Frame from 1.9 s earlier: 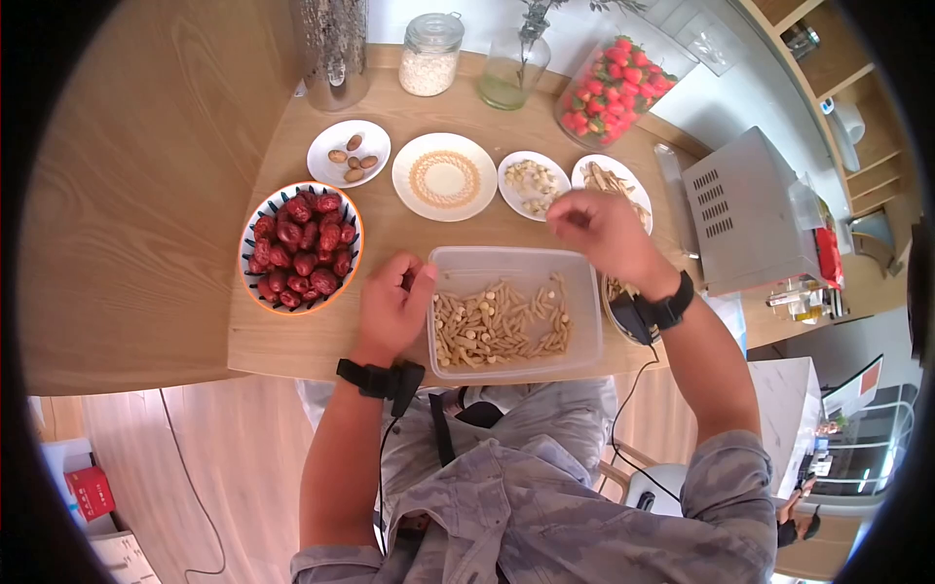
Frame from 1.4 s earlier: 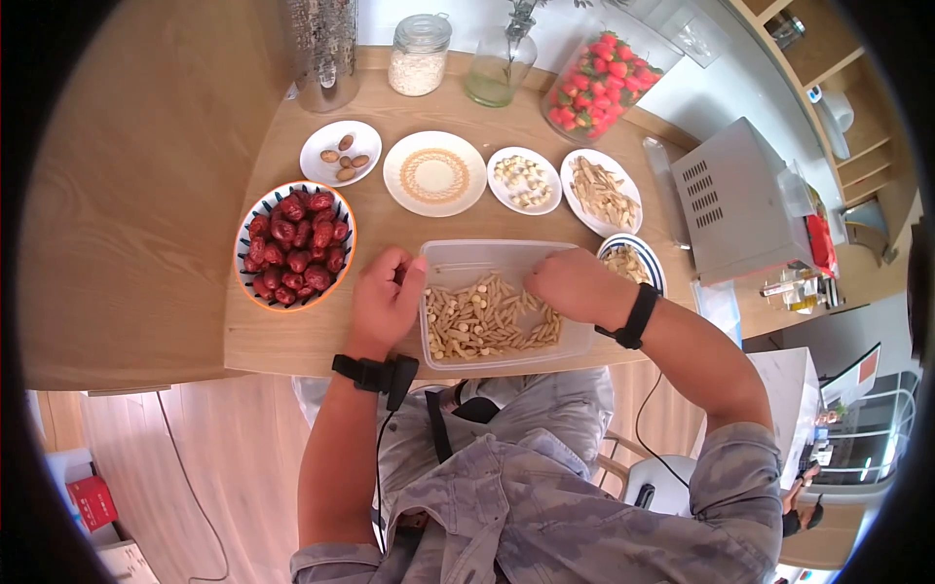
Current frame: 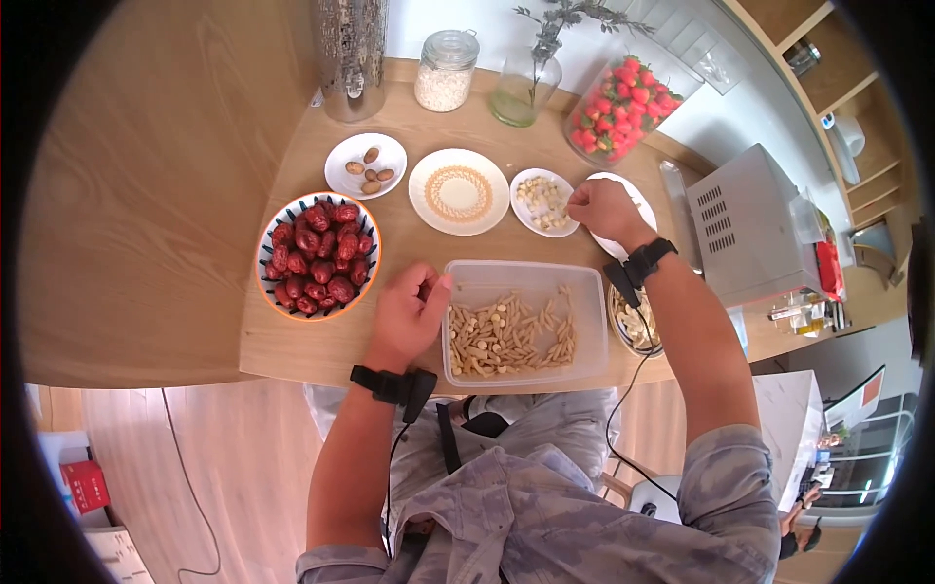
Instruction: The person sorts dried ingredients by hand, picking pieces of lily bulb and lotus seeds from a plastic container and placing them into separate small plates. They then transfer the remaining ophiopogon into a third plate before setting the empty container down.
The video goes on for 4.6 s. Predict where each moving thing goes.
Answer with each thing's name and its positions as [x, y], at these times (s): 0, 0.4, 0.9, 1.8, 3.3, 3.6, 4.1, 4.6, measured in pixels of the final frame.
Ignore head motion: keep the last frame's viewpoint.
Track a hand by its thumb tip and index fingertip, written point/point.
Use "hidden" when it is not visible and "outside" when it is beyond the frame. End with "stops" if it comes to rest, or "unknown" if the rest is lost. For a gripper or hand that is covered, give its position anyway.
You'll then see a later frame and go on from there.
white lotus seed: [567, 213] [578, 241] [548, 260] hidden hidden hidden hidden hidden
small dried lily bulb piece: hidden hidden hidden hidden [598, 298] [653, 301] hidden hidden
right hand: [573, 210]/[576, 210] [573, 202]/[576, 200] [566, 267]/[559, 258] [545, 228]/[539, 220] [613, 301]/[610, 295] [658, 311]/[660, 304] [612, 355]/[629, 316] [606, 382]/[627, 343]

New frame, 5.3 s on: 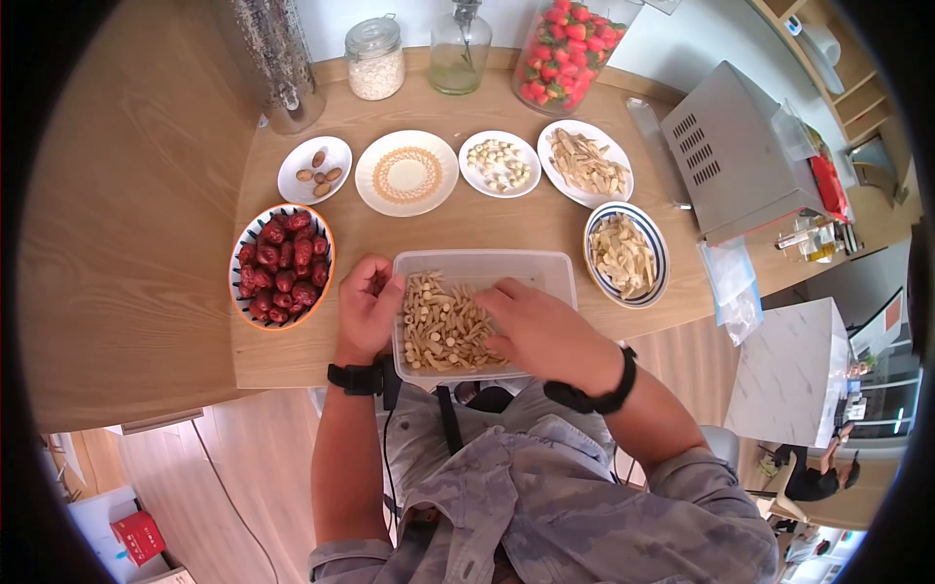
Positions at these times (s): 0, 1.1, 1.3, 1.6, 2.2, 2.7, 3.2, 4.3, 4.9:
clear plastic container: [484, 314] [480, 310] [480, 308] [477, 308] [474, 308] [484, 311] [492, 308] [511, 310] [511, 311]
bunch of tan ophiopogon roots: hidden [483, 307] [481, 286] [444, 181] [401, 176] stops
left hand: [399, 275]/[394, 280] [402, 276]/[392, 280] [403, 277]/[394, 280] [403, 278]/[395, 280] [401, 279]/[394, 282] [400, 275]/[393, 281] [398, 279]/[384, 272] [478, 366]/[506, 341] [476, 353]/[501, 338]
right hand: [497, 349]/[482, 303] [475, 324]/[475, 319] [463, 303]/[462, 305] [421, 182]/[424, 186] [398, 147]/[399, 154] [560, 215]/[553, 219] [578, 302]/[576, 316] stops

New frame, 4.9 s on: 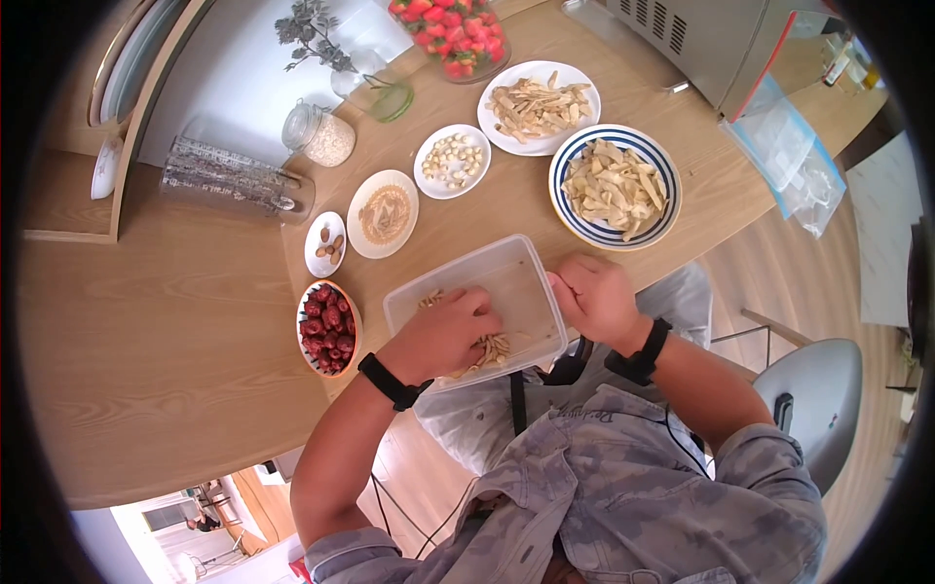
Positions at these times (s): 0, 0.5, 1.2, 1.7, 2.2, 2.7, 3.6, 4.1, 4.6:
clear plastic container: [476, 311] [478, 311] [473, 314] [472, 314] [469, 299] [456, 283] stops
bunch of tan ophiopogon roots: hidden [465, 325] [373, 233] [378, 223] hidden hidden hidden hidden hidden
white lotus seed: hidden hidden hidden hidden hidden hidden hidden [441, 252] [412, 167]
left hand: [475, 352]/[493, 332] [467, 336]/[481, 324] [374, 233]/[377, 226] [362, 218]/[364, 218] [426, 272]/[418, 269] [457, 318]/[457, 297] [467, 320]/[469, 311] [440, 262]/[437, 256] [411, 166]/[410, 159]

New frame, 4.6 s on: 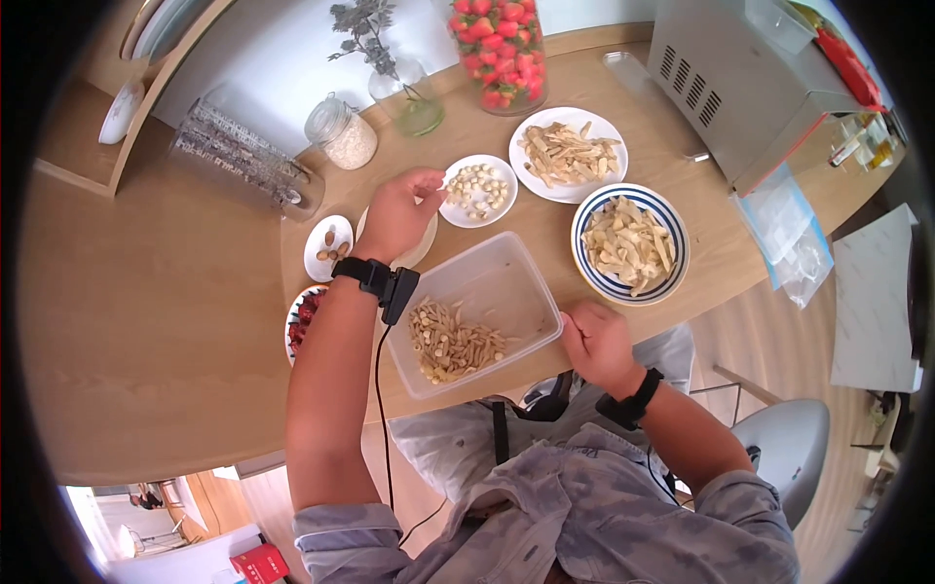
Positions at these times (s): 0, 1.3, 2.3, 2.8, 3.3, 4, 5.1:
pale dried lily bulb slice: hidden hidden hidden [434, 352] [604, 254] hidden hidden
left hand: [442, 189]/[442, 181] [433, 363]/[433, 358] [418, 360]/[416, 361] [423, 356]/[422, 348] [601, 265]/[593, 255] [431, 336]/[433, 329] [422, 352]/[419, 345]

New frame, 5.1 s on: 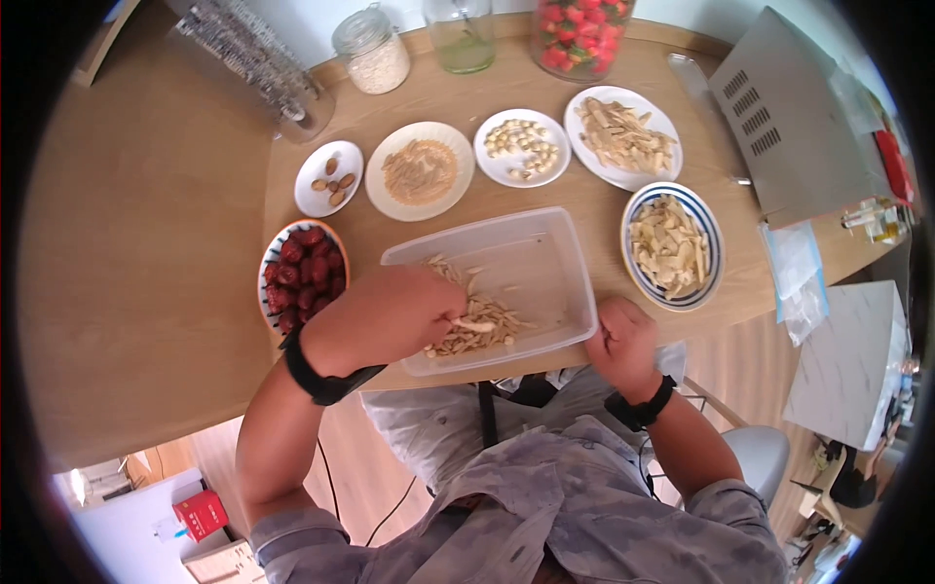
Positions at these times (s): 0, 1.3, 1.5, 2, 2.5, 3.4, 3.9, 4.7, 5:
clear plastic container: [491, 289] [480, 295] [486, 297] [510, 295] stops
left hand: [444, 323]/[442, 315] [394, 271]/[381, 252] [409, 274]/[398, 255] [433, 281]/[425, 260] stops
right hand: [591, 319]/[598, 326] [621, 307]/[618, 327] [529, 330]/[534, 330] [480, 347]/[478, 338] [472, 339]/[474, 335] [543, 299]/[538, 285] [487, 324]/[480, 305] [486, 316]/[483, 308] [489, 309]/[483, 301]

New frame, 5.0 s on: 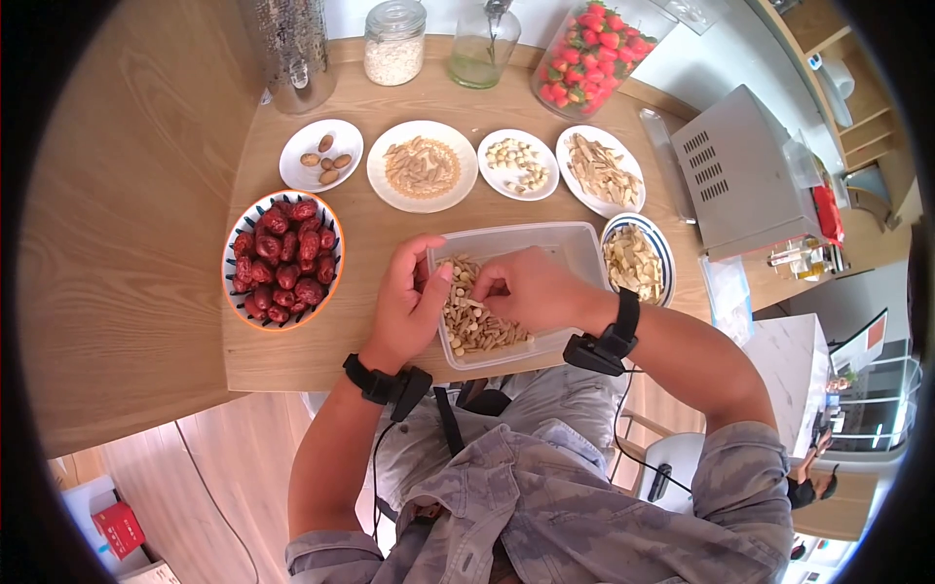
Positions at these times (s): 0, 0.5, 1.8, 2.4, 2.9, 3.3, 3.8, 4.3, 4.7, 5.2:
pale dried lily bulb slice: [473, 302] [521, 265] hidden hidden hidden hidden hidden hidden hidden hidden
pale dried lily bulb slice: hidden hidden hidden hidden hidden [566, 258] [664, 267] hidden hidden hidden
right hand: [491, 305]/[483, 297] [538, 269]/[528, 262] [488, 301]/[500, 298] [491, 312]/[501, 301] [484, 306]/[497, 297] [578, 278]/[580, 276] [672, 267]/[673, 271] [616, 263]/[617, 256] [499, 288]/[494, 283] [477, 293]/[477, 282]

